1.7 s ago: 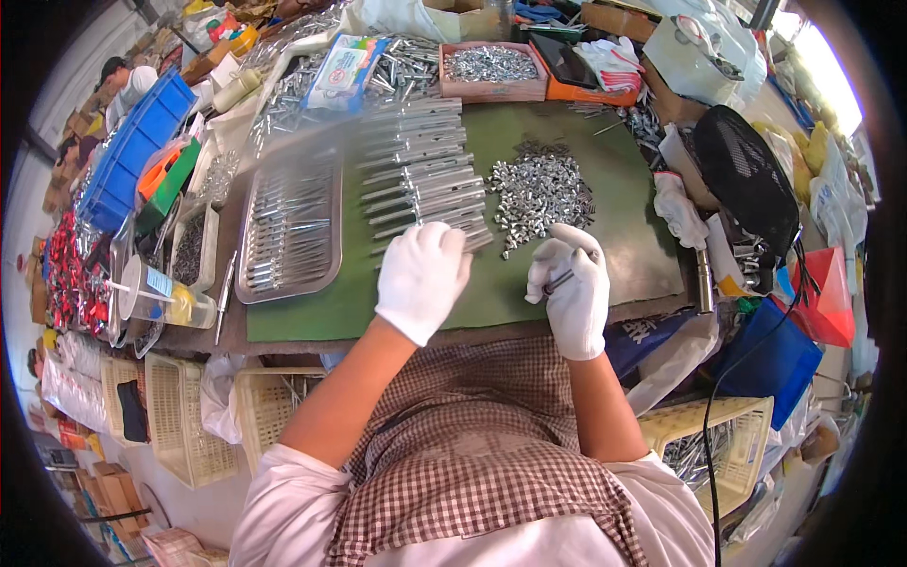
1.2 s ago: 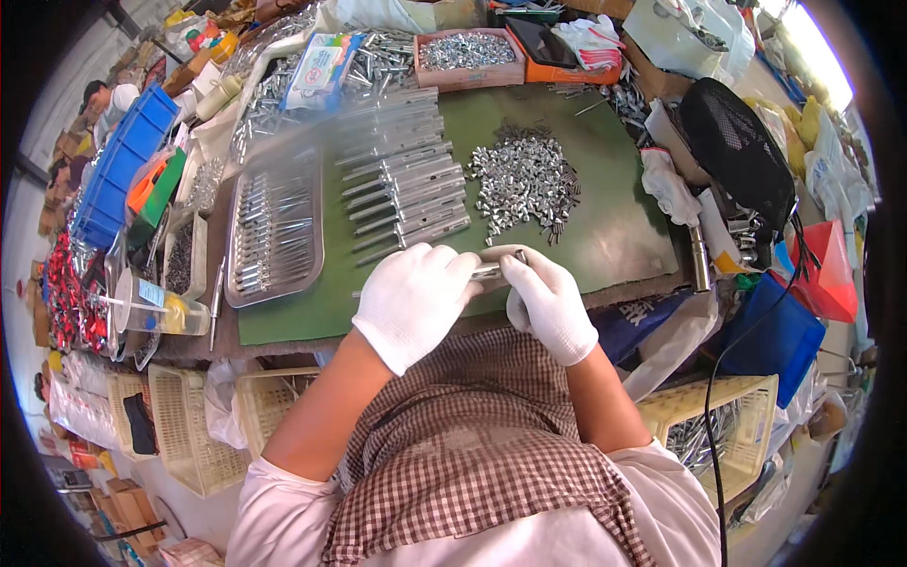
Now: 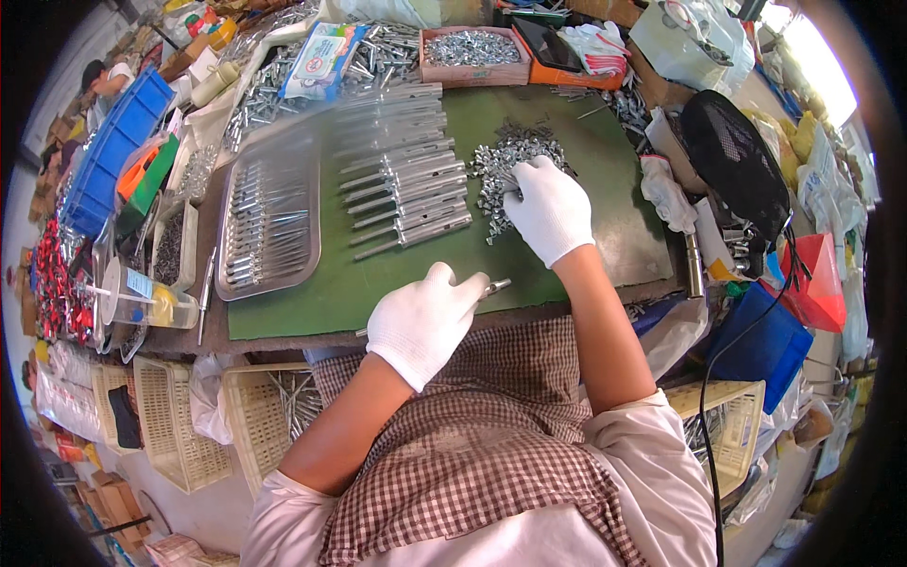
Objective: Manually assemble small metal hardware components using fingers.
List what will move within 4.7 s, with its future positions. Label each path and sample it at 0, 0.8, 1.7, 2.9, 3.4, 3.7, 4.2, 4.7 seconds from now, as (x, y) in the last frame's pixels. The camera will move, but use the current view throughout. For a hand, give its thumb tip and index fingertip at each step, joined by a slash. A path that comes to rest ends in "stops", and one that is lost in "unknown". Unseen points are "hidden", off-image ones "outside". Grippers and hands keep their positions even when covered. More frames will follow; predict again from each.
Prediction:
metal tube assembly: (425, 232) (425, 232) (425, 232) (425, 232) (425, 232) (425, 232) (425, 232) (443, 242)
small dark metal hand tool: hidden (497, 245) (546, 269) hidden (544, 276) (564, 252) (533, 260) (500, 244)
left hand: (467, 303)/(476, 286) (469, 303)/(476, 285) (482, 307)/(487, 292) (484, 310)/(493, 287) (483, 308)/(481, 296) (484, 304)/(476, 292) (330, 349)/(325, 324) (443, 251)/(438, 240)
right hand: (516, 188)/(523, 189) (491, 252)/(495, 243) (545, 270)/(538, 259) (533, 253)/(521, 249) (556, 237)/(536, 290) (584, 225)/(556, 277) (528, 230)/(517, 238) (497, 245)/(507, 236)

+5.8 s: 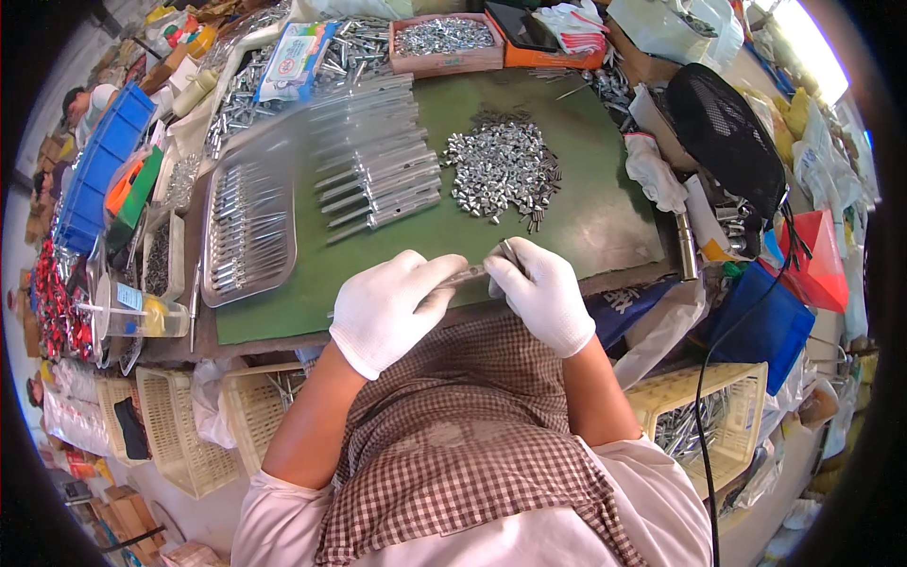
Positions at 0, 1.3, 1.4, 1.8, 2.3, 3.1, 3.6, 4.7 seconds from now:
metal tube assembly: (451, 279) (450, 285) (451, 286) (450, 285) (450, 292) (411, 264) (514, 291) (503, 271)
small dark metal hand tool: (510, 257) (491, 270) (495, 267) (492, 268) (499, 284) (535, 270) (582, 264) (575, 248)
left hand: (441, 292)/(456, 266) (457, 297)/(462, 280) (457, 297)/(461, 281) (454, 297)/(463, 279) (444, 301)/(454, 276) (415, 279)/(418, 253) (517, 303)/(517, 291) (500, 281)/(502, 268)
right hand: (488, 265)/(492, 266) (483, 282)/(489, 265) (482, 280)/(489, 262) (487, 275)/(486, 258) (488, 295)/(485, 272) (515, 276)/(516, 271) (555, 256)/(552, 239) (563, 247)/(558, 227)

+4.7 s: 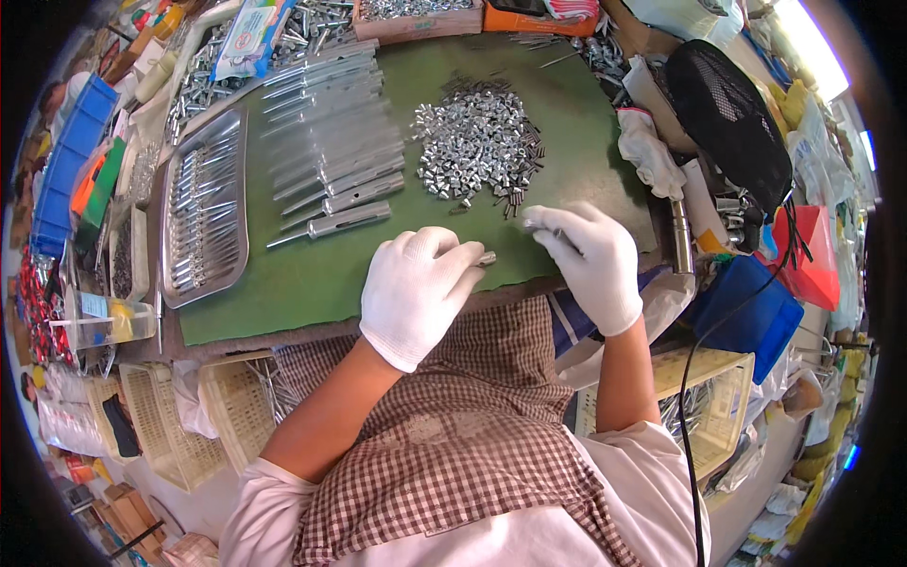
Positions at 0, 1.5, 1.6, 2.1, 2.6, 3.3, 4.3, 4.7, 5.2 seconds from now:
small dark metal hand tool: (558, 235) (539, 214) (538, 212) (537, 219) (515, 259) (541, 258) (543, 230) (577, 235) (482, 273)
left hand: (472, 271)/(474, 257) (474, 270)/(472, 260) (474, 270)/(472, 261) (476, 270)/(474, 261) (476, 272)/(474, 260) (477, 272)/(473, 262) (471, 267)/(469, 258) (477, 266)/(471, 259) (369, 230)/(357, 210)
right hand: (545, 234)/(539, 211) (527, 213)/(532, 205) (525, 217)/(530, 209) (526, 221)/(523, 211) (505, 260)/(495, 238) (520, 253)/(506, 222) (529, 204)/(542, 244) (548, 212)/(563, 252) (502, 276)/(487, 257)

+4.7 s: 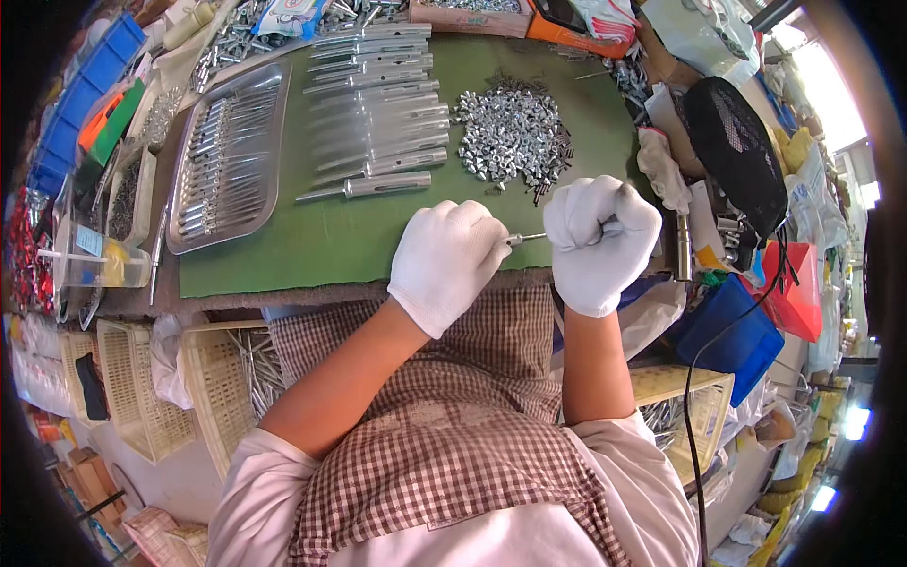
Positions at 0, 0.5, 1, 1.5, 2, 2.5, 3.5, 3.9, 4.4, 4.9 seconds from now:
metal tube assembly: (378, 186) (393, 186) (458, 223) (458, 249) (478, 251) (500, 253) (511, 258) (509, 264) (503, 267) (403, 253)
thin metal rod with slotted head: hidden hidden (628, 192) (608, 192) (544, 223) (567, 224) (566, 234) (564, 243) hidden hidden
small dark metal hand tool: (609, 223) (506, 257) (674, 238) (649, 247) (593, 268) (622, 262) (612, 257) (603, 258) (574, 286) (533, 242)
left hand: (501, 249)/(497, 242) (401, 201)/(394, 179) (440, 237)/(445, 209) (465, 275)/(455, 228) (466, 278)/(478, 232) (488, 280)/(497, 233) (503, 280)/(508, 238) (505, 284)/(490, 186) (513, 302)/(512, 212) (416, 274)/(412, 237)
right hand: (588, 199)/(594, 237) (524, 262)/(514, 241) (639, 195)/(636, 144) (616, 198)/(614, 151) (539, 231)/(551, 189) (567, 235)/(571, 202) (570, 245)/(576, 216) (545, 271)/(547, 233) (523, 283)/(521, 244) (552, 234)/(527, 221)

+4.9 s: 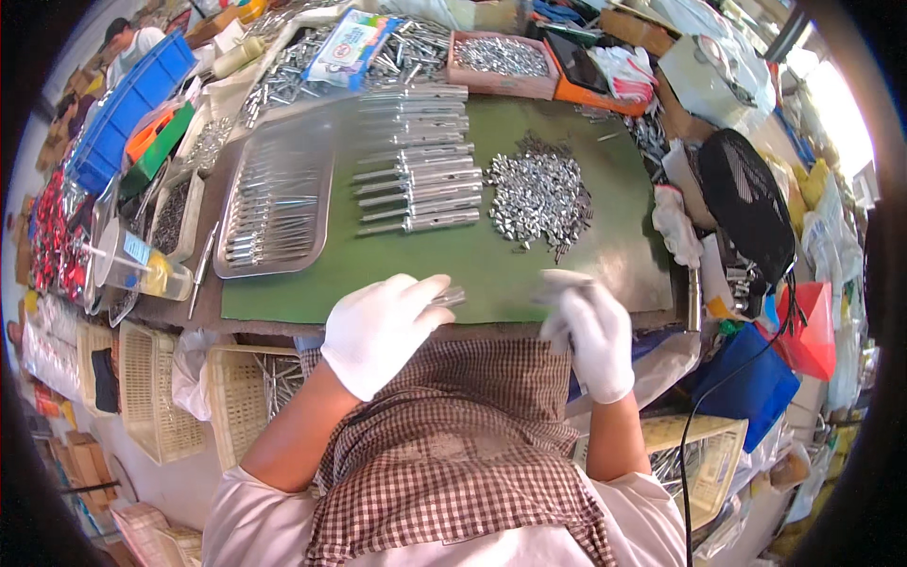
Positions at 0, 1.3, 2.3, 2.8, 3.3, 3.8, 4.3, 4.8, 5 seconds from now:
metal tube assembly: (437, 301) (483, 303) (491, 303) (485, 301) (483, 305) (484, 305) (471, 298) (246, 356) (224, 388)
small dark metal hand tool: (553, 296) (523, 301) (540, 276) (525, 297) (524, 295) (556, 279) (572, 268) (574, 265) (563, 257)
left hand: (446, 320)/(445, 287) (474, 314)/(486, 295) (481, 311)/(488, 297) (478, 312)/(489, 297) (476, 317)/(487, 298) (475, 315)/(490, 292) (478, 305)/(470, 295) (259, 366)/(246, 358) (234, 394)/(219, 385)
right hand: (571, 290)/(549, 277) (510, 299)/(516, 287) (545, 279)/(543, 265) (513, 301)/(514, 287) (516, 299)/(514, 283) (576, 246)/(544, 293) (594, 242)/(562, 287) (601, 225)/(576, 267) (586, 216)/(564, 258)

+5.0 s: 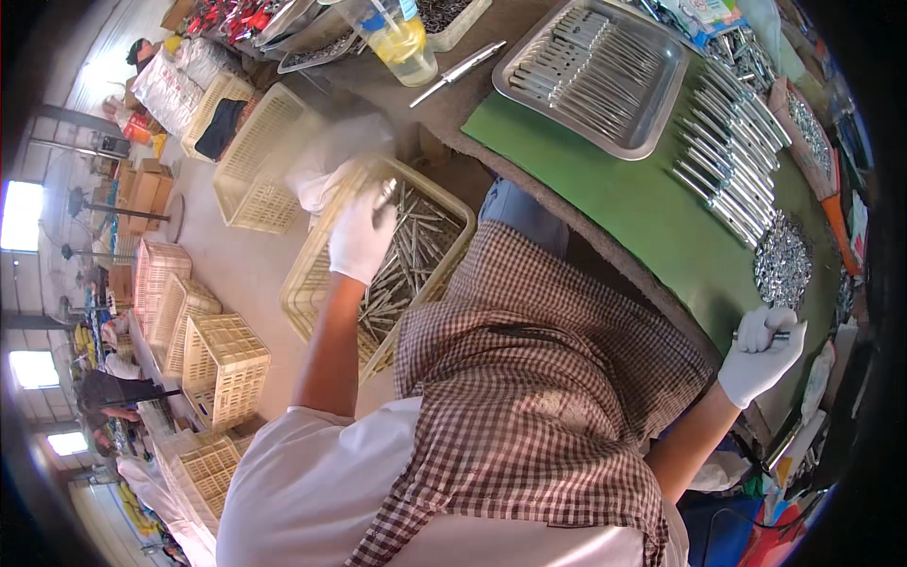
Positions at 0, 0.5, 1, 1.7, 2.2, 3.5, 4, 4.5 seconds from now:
crumpled white cloth glove: (828, 387) (828, 387) (819, 369) (810, 416) (810, 398) stops
clear plastic drink cup with straw: (393, 35) (393, 35) (393, 35) (393, 35) (393, 35) (465, 350) (472, 368) (473, 358)
left hand: (392, 208)/(379, 189) (481, 236)/(488, 226) (525, 293)/(533, 286) (528, 292)/(534, 284) (430, 101)/(358, 69) (518, 284)/(383, 247) (528, 303)/(372, 276) (534, 295)/(362, 269)
right hand: (802, 323)/(772, 338) (768, 322)/(766, 299) (807, 379)/(815, 375) (797, 431)/(805, 426) (793, 347)/(798, 336) (791, 335)/(793, 325) stops

